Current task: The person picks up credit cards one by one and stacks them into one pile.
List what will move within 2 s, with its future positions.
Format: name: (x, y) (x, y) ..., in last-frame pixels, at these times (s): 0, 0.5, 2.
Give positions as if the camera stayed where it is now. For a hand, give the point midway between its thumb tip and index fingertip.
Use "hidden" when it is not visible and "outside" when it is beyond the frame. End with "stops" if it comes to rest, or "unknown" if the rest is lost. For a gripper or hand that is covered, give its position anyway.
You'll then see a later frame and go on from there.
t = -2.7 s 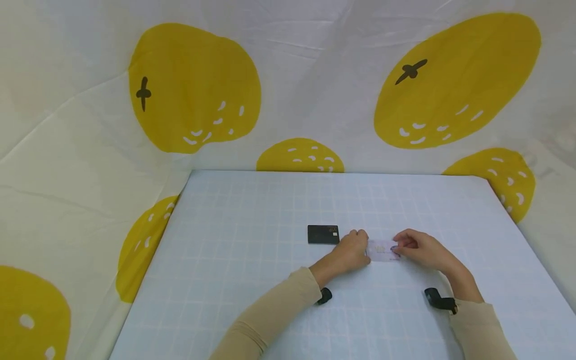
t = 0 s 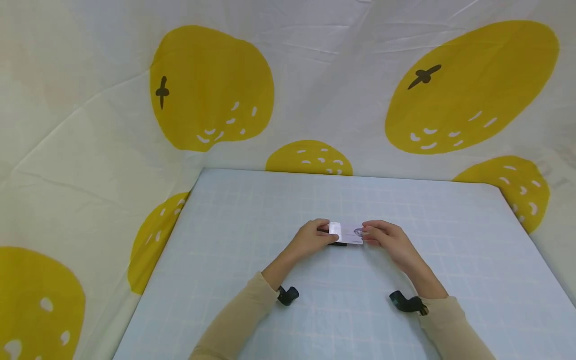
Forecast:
pale lilac credit card: (347, 233) (332, 230) (331, 235)
left hand: (334, 231) (319, 225) (318, 229)
right hand: (366, 228) (352, 226) (346, 232)

